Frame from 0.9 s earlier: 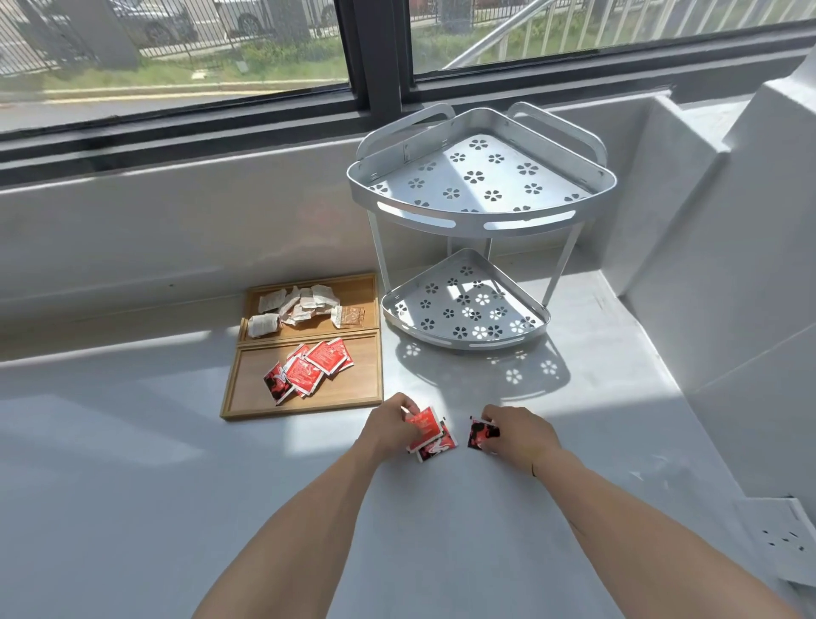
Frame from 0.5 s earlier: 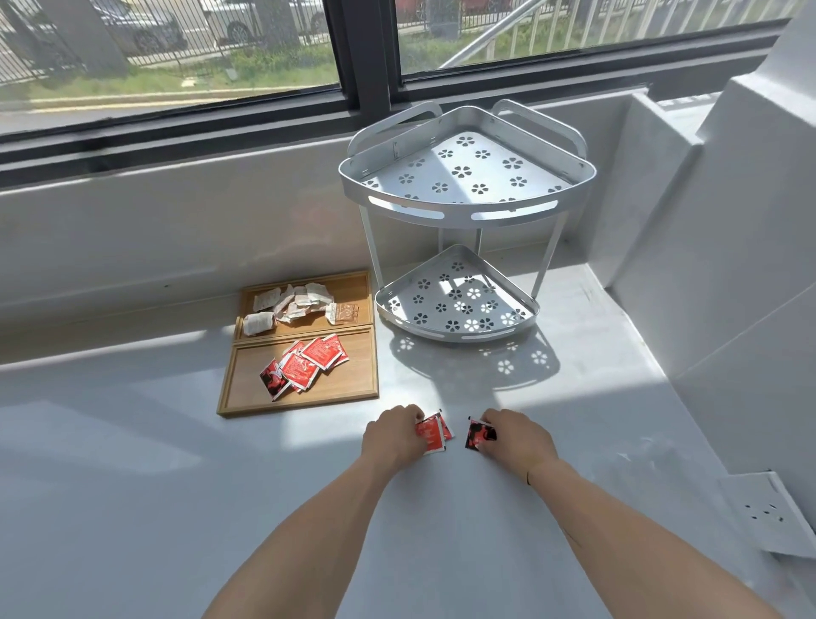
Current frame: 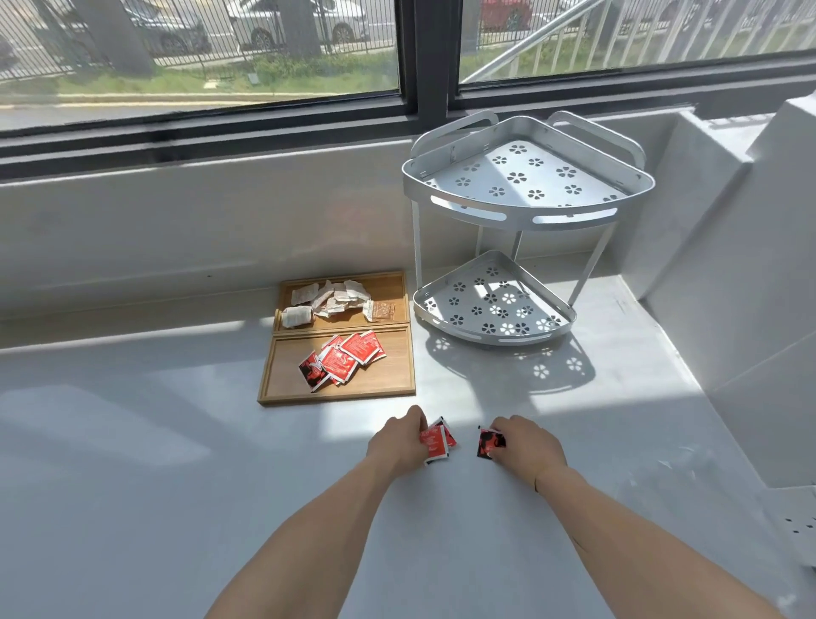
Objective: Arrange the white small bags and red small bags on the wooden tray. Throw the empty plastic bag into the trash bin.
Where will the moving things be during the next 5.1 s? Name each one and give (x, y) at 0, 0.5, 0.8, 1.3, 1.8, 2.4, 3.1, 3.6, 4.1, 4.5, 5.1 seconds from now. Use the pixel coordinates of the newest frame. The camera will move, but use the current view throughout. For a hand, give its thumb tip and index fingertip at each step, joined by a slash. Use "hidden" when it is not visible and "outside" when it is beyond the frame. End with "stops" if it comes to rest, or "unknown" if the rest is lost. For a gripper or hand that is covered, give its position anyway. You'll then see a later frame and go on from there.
small stack of red sachets: (437, 440) (328, 438) (291, 392) (303, 381) (305, 378) (293, 368) (293, 368) (293, 368) (293, 368) (293, 368) hidden
red and black sachet: (490, 443) (406, 419) (385, 382) (381, 372) (376, 367) (384, 368) stops
clear plastic bag: (676, 498) (676, 498) (676, 498) (676, 498) (676, 498) (676, 498) (676, 498) (676, 498) (676, 498) (651, 551) outside
clear plastic bag: hidden hidden hidden hidden hidden hidden (717, 542) (717, 542) (717, 542) (714, 570) outside
left hand: (423, 444)/(417, 433) (309, 434)/(316, 427) (266, 386)/(278, 381) (274, 368)/(290, 358) (283, 370)/(288, 357) (356, 462)/(359, 449) (600, 591)/(595, 563) (661, 589)/(674, 574) (621, 551)/(660, 522) (618, 531)/(638, 534) outside
right hand: (493, 444)/(492, 432) (409, 419)/(406, 412) (387, 378)/(383, 373) (383, 358)/(381, 356) (370, 374)/(378, 363) (434, 483)/(448, 476) outside outside (730, 609)/(746, 560) outside/(738, 596) outside

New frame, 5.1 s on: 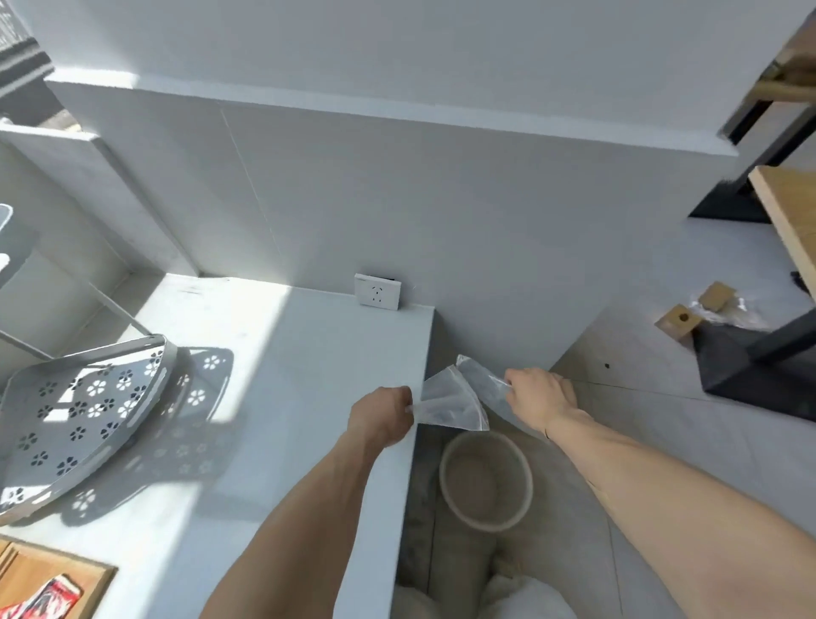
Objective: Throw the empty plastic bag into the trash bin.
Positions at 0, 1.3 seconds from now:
clear plastic bag: (449, 402) (476, 483)
clear plastic bag: (491, 389) (521, 488)
left hand: (404, 403)/(406, 405) (475, 486)/(474, 490)
right hand: (517, 385)/(512, 386) (528, 481)/(528, 481)

